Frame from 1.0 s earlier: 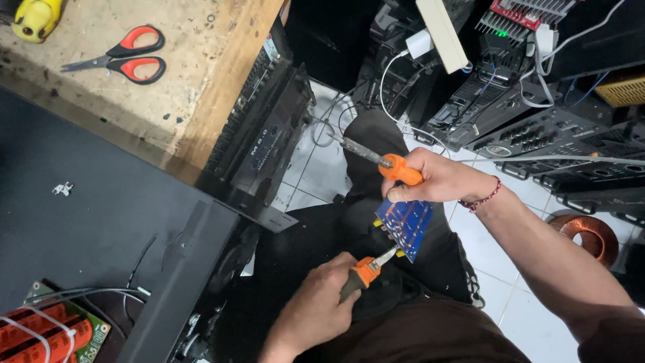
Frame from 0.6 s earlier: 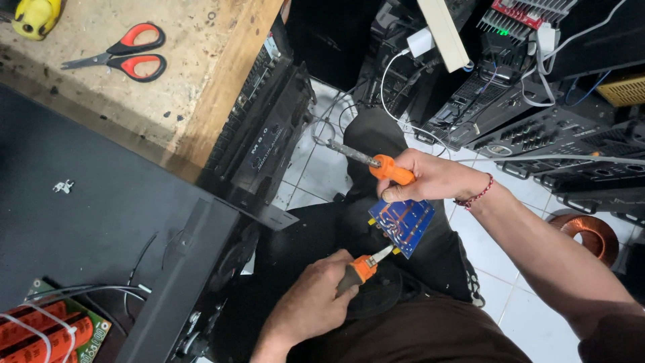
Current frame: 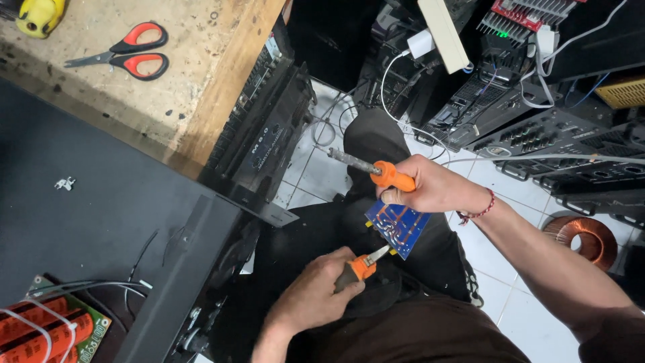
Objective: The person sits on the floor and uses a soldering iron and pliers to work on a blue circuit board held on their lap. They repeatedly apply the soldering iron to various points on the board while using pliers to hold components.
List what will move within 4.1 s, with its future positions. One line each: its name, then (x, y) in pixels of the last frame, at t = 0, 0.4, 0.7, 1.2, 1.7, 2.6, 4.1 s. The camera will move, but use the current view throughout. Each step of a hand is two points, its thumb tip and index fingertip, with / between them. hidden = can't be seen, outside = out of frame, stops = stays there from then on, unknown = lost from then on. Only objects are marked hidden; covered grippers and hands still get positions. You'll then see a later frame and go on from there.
orange-handled soldering iron: (381, 172) (384, 171) (386, 179) (386, 179) (386, 181) (374, 182) (399, 183)
blue circuit board: (398, 225) (399, 222) (401, 228) (399, 232) (397, 233) (376, 241) (382, 222)
orange and grey pliers: (363, 266) (360, 268) (362, 273) (361, 272) (360, 273) (343, 283) (349, 263)
left hand: (363, 283)/(359, 284) (360, 288)/(352, 289) (358, 293)/(351, 295) (361, 295)/(353, 287) (356, 295)/(348, 285) (323, 304)/(330, 283) (345, 280)/(343, 266)
right hand: (381, 201)/(385, 206) (388, 203)/(390, 204) (399, 202)/(390, 207) (384, 211)/(387, 213) (385, 211)/(385, 212) (361, 215)/(364, 217) (383, 205)/(369, 190)

